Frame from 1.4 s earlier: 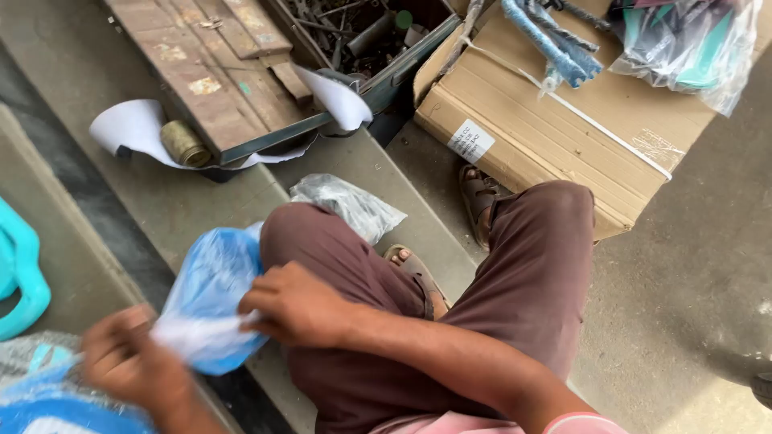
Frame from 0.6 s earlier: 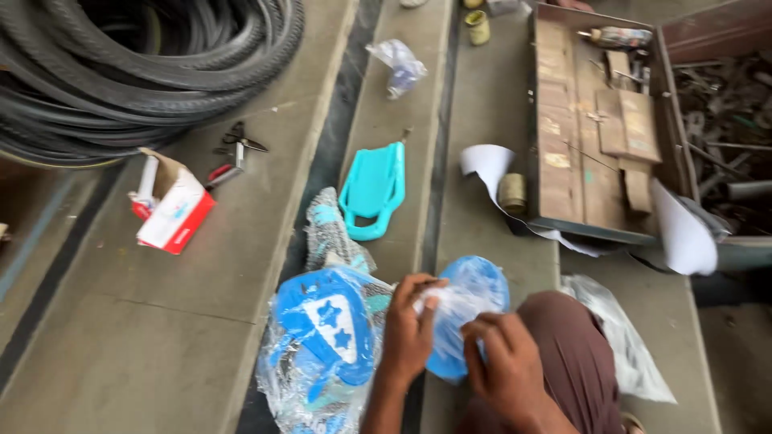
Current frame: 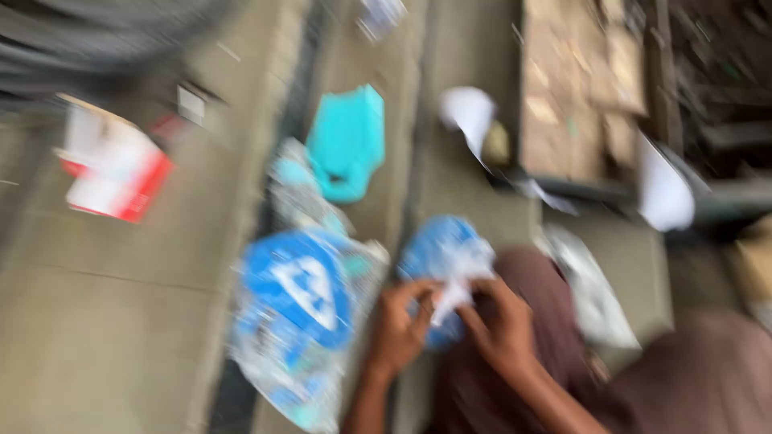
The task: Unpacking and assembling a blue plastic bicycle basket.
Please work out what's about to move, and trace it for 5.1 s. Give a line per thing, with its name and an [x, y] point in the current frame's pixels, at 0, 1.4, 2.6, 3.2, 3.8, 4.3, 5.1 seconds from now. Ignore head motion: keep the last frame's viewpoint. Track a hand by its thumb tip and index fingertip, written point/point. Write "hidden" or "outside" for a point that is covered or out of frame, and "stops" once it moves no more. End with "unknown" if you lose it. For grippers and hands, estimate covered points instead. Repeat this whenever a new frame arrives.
clear plastic bag: [451, 272] [440, 282] [434, 266] [453, 278] [452, 299] [455, 259] [460, 277]
blue perforated plastic basket: [440, 275] [433, 259] [435, 271] [447, 285] [429, 266] stops
left hand: [440, 300]/[443, 291] [440, 273]/[437, 299] [435, 277]/[426, 265] [442, 271]/[435, 293] [384, 211]/[388, 227] [458, 290]/[456, 284] [418, 327]/[388, 328]
right hand: [461, 306]/[472, 286] [453, 309]/[460, 291] [447, 322]/[448, 308] [437, 321]/[457, 325] [459, 361]/[484, 362] [475, 311]/[474, 276] [534, 300]/[530, 288]

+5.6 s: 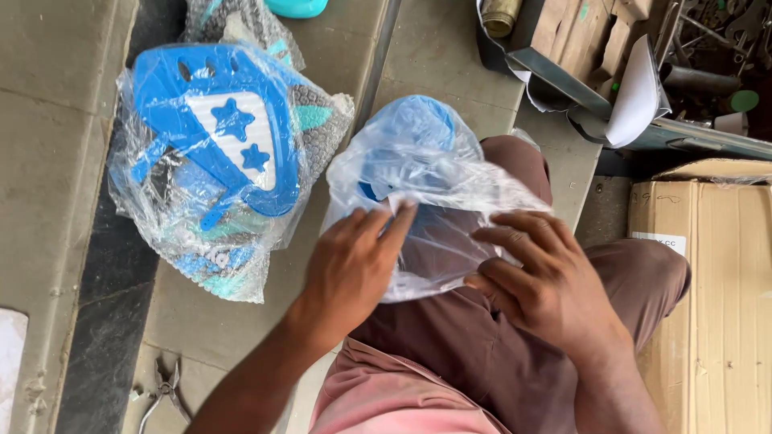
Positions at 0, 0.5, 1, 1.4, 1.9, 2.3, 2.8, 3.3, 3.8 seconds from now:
clear plastic bag: [416, 199] [418, 177] [415, 199] [416, 208] [433, 212] [427, 204] [442, 215] [406, 195] [423, 180]
white and blue star disc: hidden hidden hidden [391, 196] [384, 220] [401, 234] [401, 207] [524, 327] [607, 177]
blue slotted plastic strap: hidden hidden hidden hidden [371, 190] [405, 184] [345, 165] [494, 274] hidden
left hand: [393, 248]/[403, 201] [403, 164]/[403, 150] [388, 183]/[386, 153] [375, 195]/[362, 170] [352, 228]/[340, 204] [374, 223]/[372, 228] [364, 197]/[359, 182] [494, 301]/[478, 288] [455, 188]/[446, 164]
right hand: [467, 282]/[485, 268] [513, 292]/[525, 290] [547, 281]/[548, 288] [533, 279]/[536, 286] [519, 264]/[541, 242] [492, 275]/[500, 266] [530, 274]/[541, 276] [539, 330]/[544, 299] [604, 200]/[651, 158]

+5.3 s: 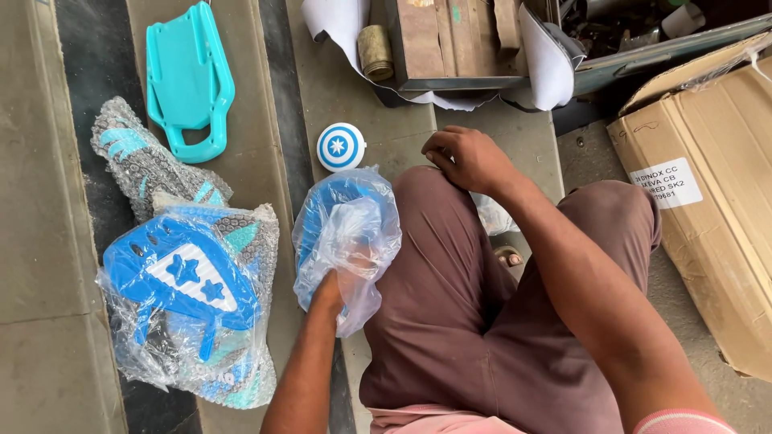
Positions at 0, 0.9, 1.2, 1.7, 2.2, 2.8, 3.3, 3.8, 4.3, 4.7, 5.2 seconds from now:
clear plastic bag: [347, 244] [275, 265] [285, 265] [288, 283] [342, 269] [479, 205] [459, 250] [448, 289] [428, 145] [434, 131] [513, 122]
blue perforated plastic basket: [345, 227] [323, 242] [336, 246] [337, 270] [350, 260] [242, 233] [285, 268] [355, 278] [353, 261] [361, 263] [248, 269]
blue slotted plastic strap: hidden hidden hidden hidden hidden [122, 315] [156, 296] [273, 292] [261, 275] [259, 286] [193, 353]
left hand: [297, 269]/[302, 250] [278, 303]/[284, 285] [276, 306]/[283, 288] [259, 300]/[264, 281] [258, 303]/[261, 288] [174, 290]/[200, 259] [228, 296]/[228, 260] [327, 313]/[335, 271] [327, 276]/[329, 260] [325, 286]/[325, 260] [240, 309]/[234, 301]
right hand: [430, 156]/[429, 153] [391, 177]/[363, 150] [392, 184]/[384, 185] [475, 114]/[459, 133] [538, 122]/[527, 147] [667, 119]/[641, 108] [566, 163]/[578, 148] [435, 234]/[435, 222] [374, 293]/[369, 278] [495, 198]/[479, 177] [485, 176]/[495, 175]

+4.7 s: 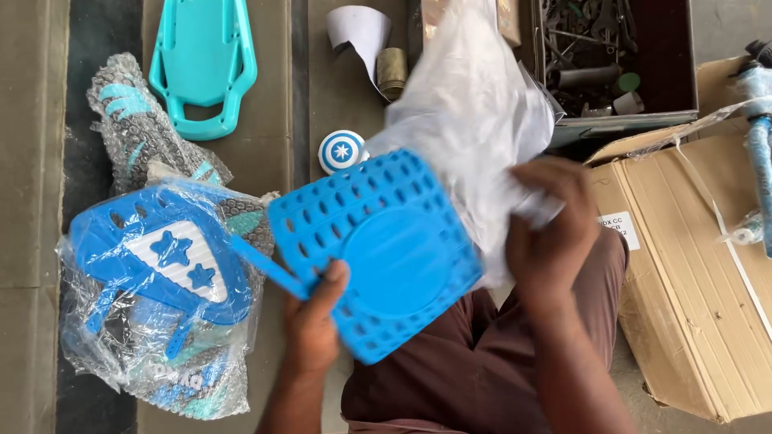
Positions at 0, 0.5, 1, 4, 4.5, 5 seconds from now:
clear plastic bag: [476, 133] [493, 155] [493, 203] [612, 59] stops
blue perforated plastic basket: [376, 253] [247, 249] [326, 250] hidden hidden hidden
white and blue star disc: [343, 152] [343, 152] [343, 152] [376, 136] [490, 31] [708, 145]
blue slotted plastic strap: [265, 265] [174, 333] hidden hidden hidden hidden
left hand: [337, 272]/[337, 248] [235, 289]/[227, 281] [359, 239]/[350, 251] unknown
right hand: [524, 199]/[518, 177] [465, 200]/[472, 201] [495, 200]/[500, 191] [370, 161]/[362, 131] [449, 105]/[433, 78] [737, 202]/[628, 150]

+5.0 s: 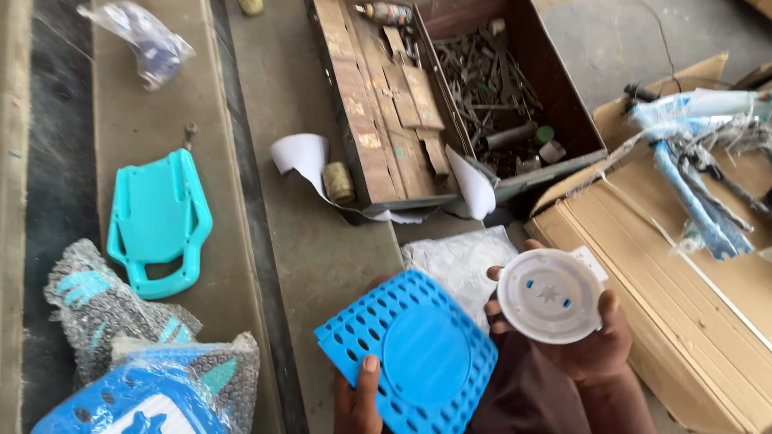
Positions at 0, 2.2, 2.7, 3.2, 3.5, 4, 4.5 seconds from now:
white and blue star disc: [550, 295] [474, 363] [469, 357] [461, 363] [462, 363] [470, 373] [471, 377]
blue slotted plastic strap: hidden hidden hidden [395, 430] [419, 432] outside outside
right hand: [614, 292]/[523, 246] [466, 379]/[469, 324] [450, 381]/[462, 321] [451, 411]/[445, 324] [454, 416]/[450, 332] [465, 426]/[455, 335] outside/[441, 325]

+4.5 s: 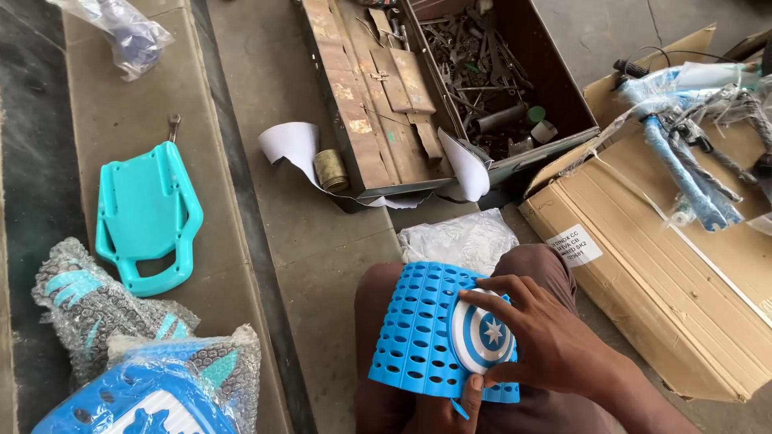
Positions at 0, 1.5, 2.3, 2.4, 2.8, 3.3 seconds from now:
blue perforated plastic basket: [440, 332] [427, 316] [426, 309] [422, 309] [421, 305] [420, 303]
white and blue star disc: [486, 332] [470, 286] [466, 292] [462, 291] stops
blue slotted plastic strap: [460, 409] [428, 313] [422, 340] [418, 340] [416, 344] [399, 344]
left hand: [478, 377]/[469, 343] [453, 310]/[466, 321] [447, 340]/[457, 321] [441, 345]/[452, 321] [441, 349]/[447, 321] [436, 339]/[456, 324]
right hand: [486, 389]/[455, 285] [462, 323]/[460, 245] [459, 345]/[454, 262] [457, 342]/[449, 266] [453, 341]/[447, 269] [458, 326]/[445, 275]

